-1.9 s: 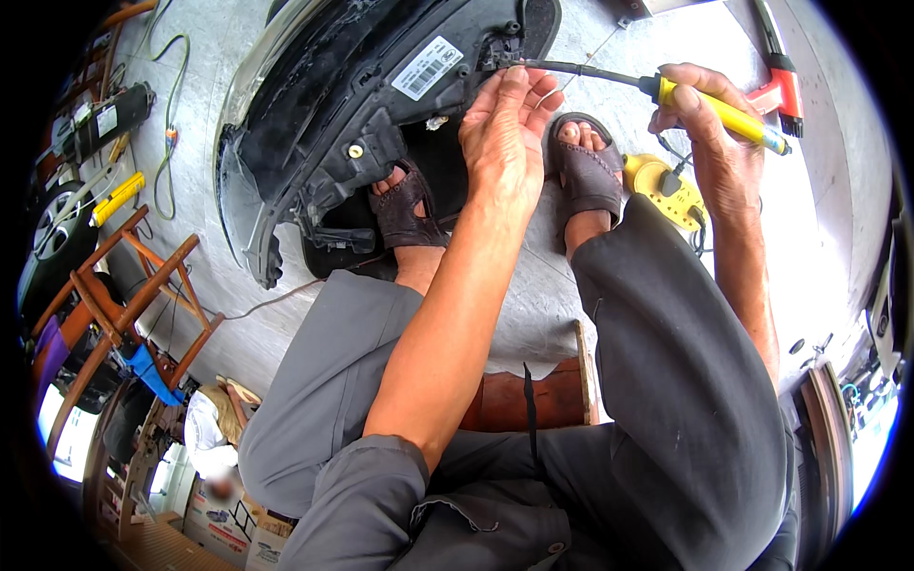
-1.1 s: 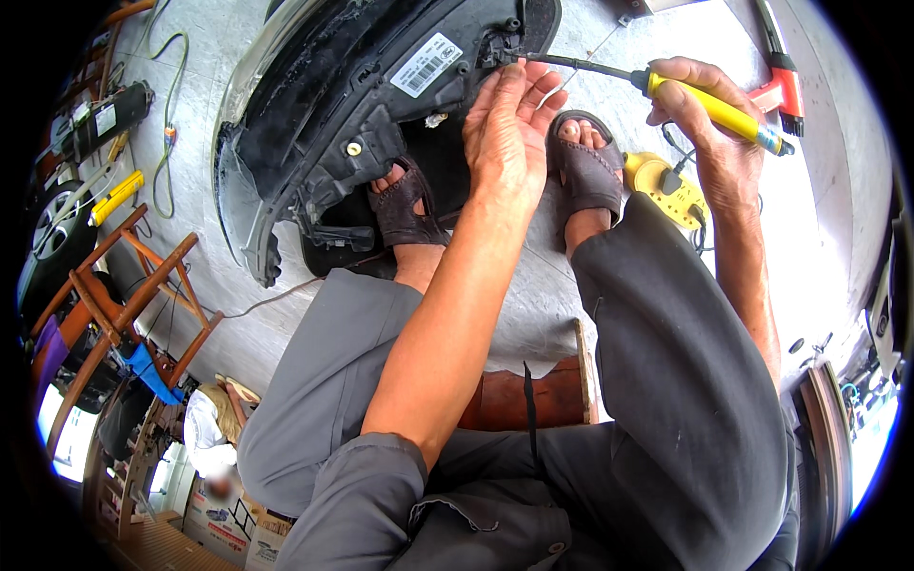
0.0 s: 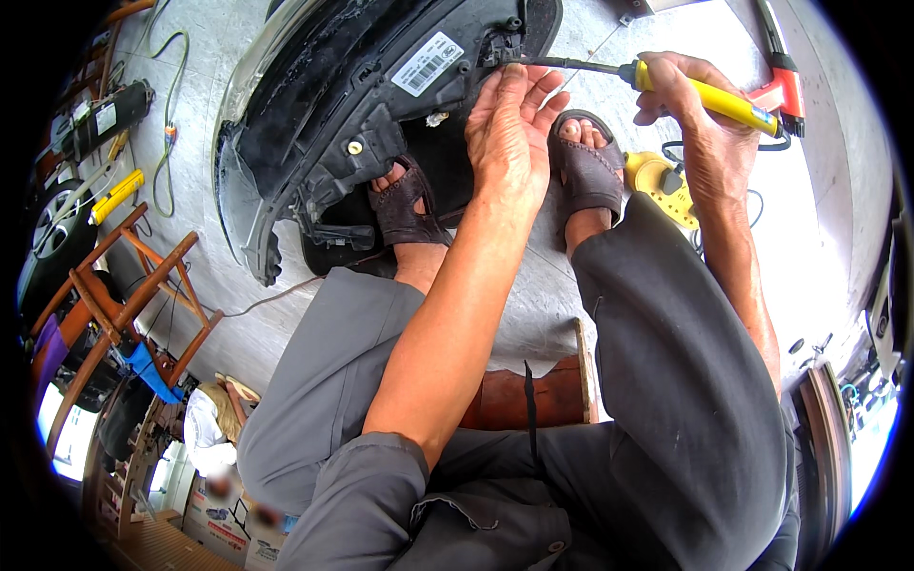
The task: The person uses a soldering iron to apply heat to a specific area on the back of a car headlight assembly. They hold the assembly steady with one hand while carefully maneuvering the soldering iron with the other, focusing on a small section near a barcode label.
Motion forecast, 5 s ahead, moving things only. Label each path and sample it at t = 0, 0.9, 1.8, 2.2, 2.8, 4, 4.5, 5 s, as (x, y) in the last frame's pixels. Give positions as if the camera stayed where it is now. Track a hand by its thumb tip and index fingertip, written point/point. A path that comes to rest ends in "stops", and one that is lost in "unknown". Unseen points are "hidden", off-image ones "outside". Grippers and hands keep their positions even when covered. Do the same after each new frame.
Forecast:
yellow-handled soldering iron: (647, 77) (645, 73) (645, 74) (664, 82) (665, 83) (642, 98) stops
right hand: (655, 71)/(651, 61) (659, 67)/(650, 59) (656, 67)/(649, 62) (671, 78)/(665, 63) (675, 82)/(666, 64) (644, 102)/(638, 78) stops

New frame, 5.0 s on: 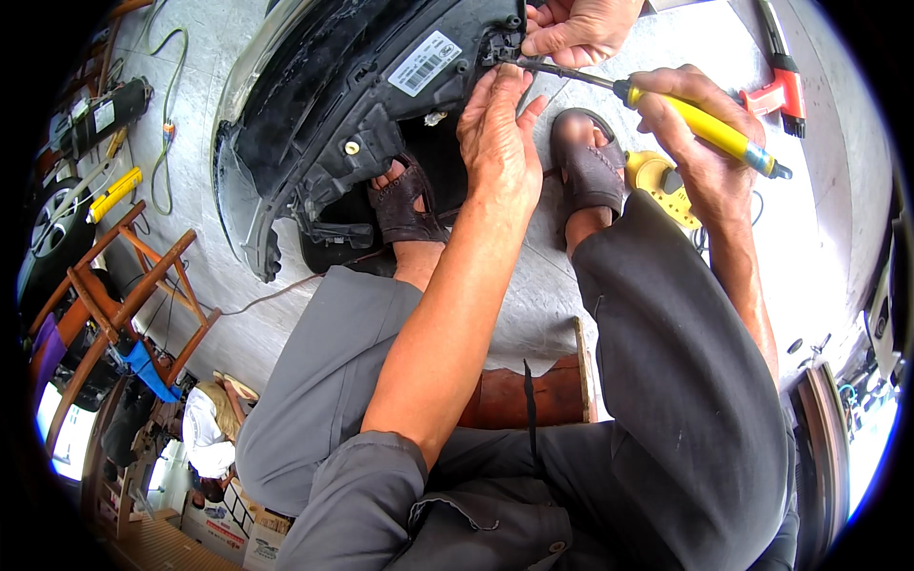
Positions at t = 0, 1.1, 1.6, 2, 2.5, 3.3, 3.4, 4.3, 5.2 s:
yellow-handled soldering iron: (647, 98) (644, 99) (643, 98) (643, 97) (668, 90) (702, 90) (709, 88) (676, 14) outside
right hand: (648, 104)/(642, 82) (645, 104)/(636, 82) (644, 105)/(637, 83) (646, 102)/(640, 80) (681, 95)/(668, 70) (745, 80)/(700, 67) (743, 69)/(703, 48) outside (600, 4)/outside

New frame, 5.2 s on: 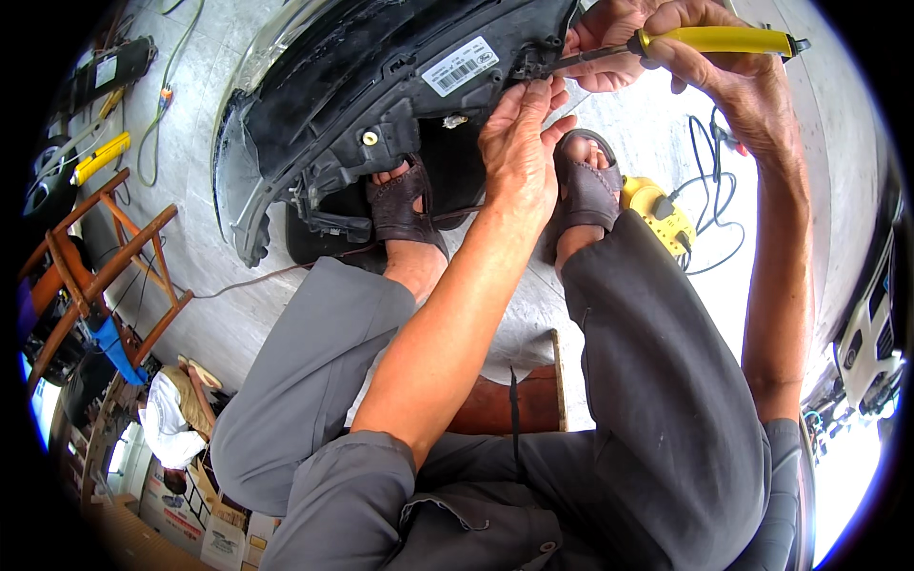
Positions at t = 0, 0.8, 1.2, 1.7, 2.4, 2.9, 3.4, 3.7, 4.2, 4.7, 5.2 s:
yellow-handled soldering iron: (664, 41) (661, 33) (667, 36) (668, 49) (673, 51) (669, 49) (680, 48) (671, 49) (681, 50) (670, 50) (710, 62)
right hand: (649, 45)/(663, 36) (654, 37)/(658, 25) (656, 38)/(659, 26) (661, 50)/(666, 43) (669, 52)/(672, 41) (664, 47)/(668, 40) (676, 46)/(679, 38) (666, 48)/(671, 39) (683, 47)/(688, 35) (664, 48)/(670, 41) (723, 75)/(708, 54)

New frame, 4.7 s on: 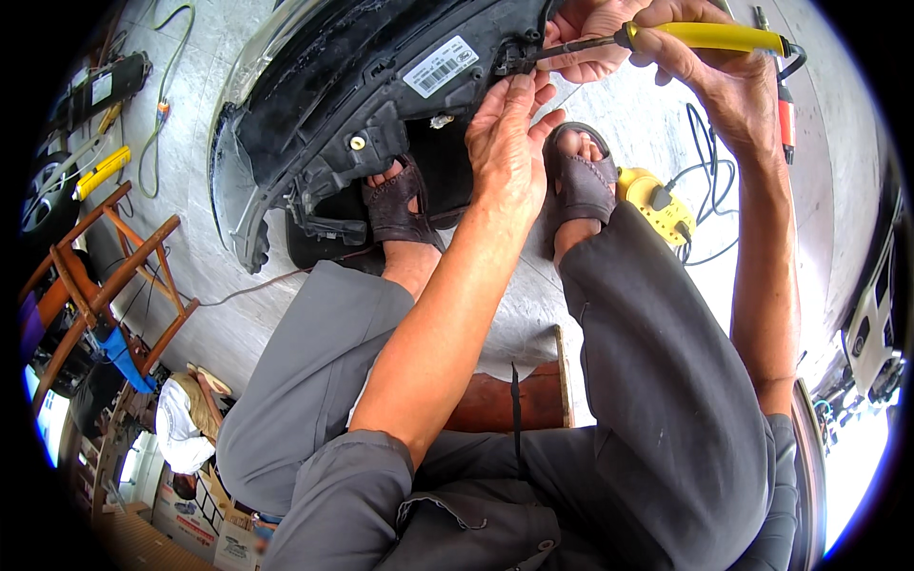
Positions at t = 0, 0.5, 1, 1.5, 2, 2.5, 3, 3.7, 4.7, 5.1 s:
yellow-handled soldering iron: (650, 34) (691, 44) (730, 100) (676, 80) (658, 77) (657, 68) (652, 70) (652, 77) (651, 71) (694, 85)
left hand: (525, 77)/(534, 73) (519, 78)/(527, 74) (505, 75)/(515, 65) (488, 78)/(516, 71) (490, 76)/(518, 72) (490, 75)/(520, 65) (490, 75)/(518, 63) (490, 77)/(517, 70) stops
right hand: (643, 33)/(651, 25) (705, 55)/(690, 36) (747, 115)/(740, 85) (683, 89)/(679, 67) (660, 88)/(659, 64) (663, 80)/(655, 59) (653, 86)/(652, 62) (652, 92)/(651, 69) (649, 92)/(652, 68) (706, 93)/(698, 74)

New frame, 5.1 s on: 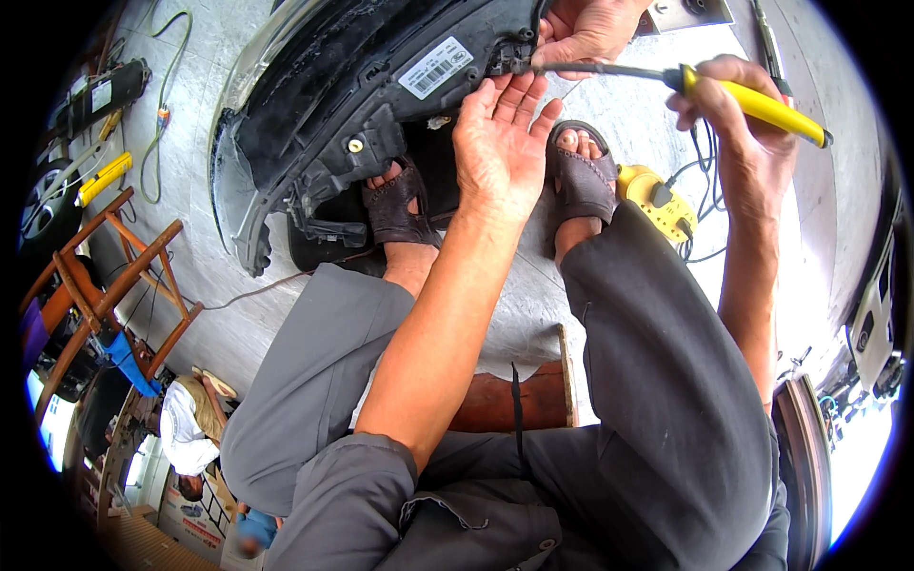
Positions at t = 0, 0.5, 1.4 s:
yellow-handled soldering iron: (690, 80) (718, 151) (717, 157)
left hand: (486, 81)/(510, 74) (511, 69)/(510, 69) (493, 76)/(522, 70)
right hand: (703, 87)/(694, 69) (751, 152)/(741, 136) (753, 156)/(740, 138)

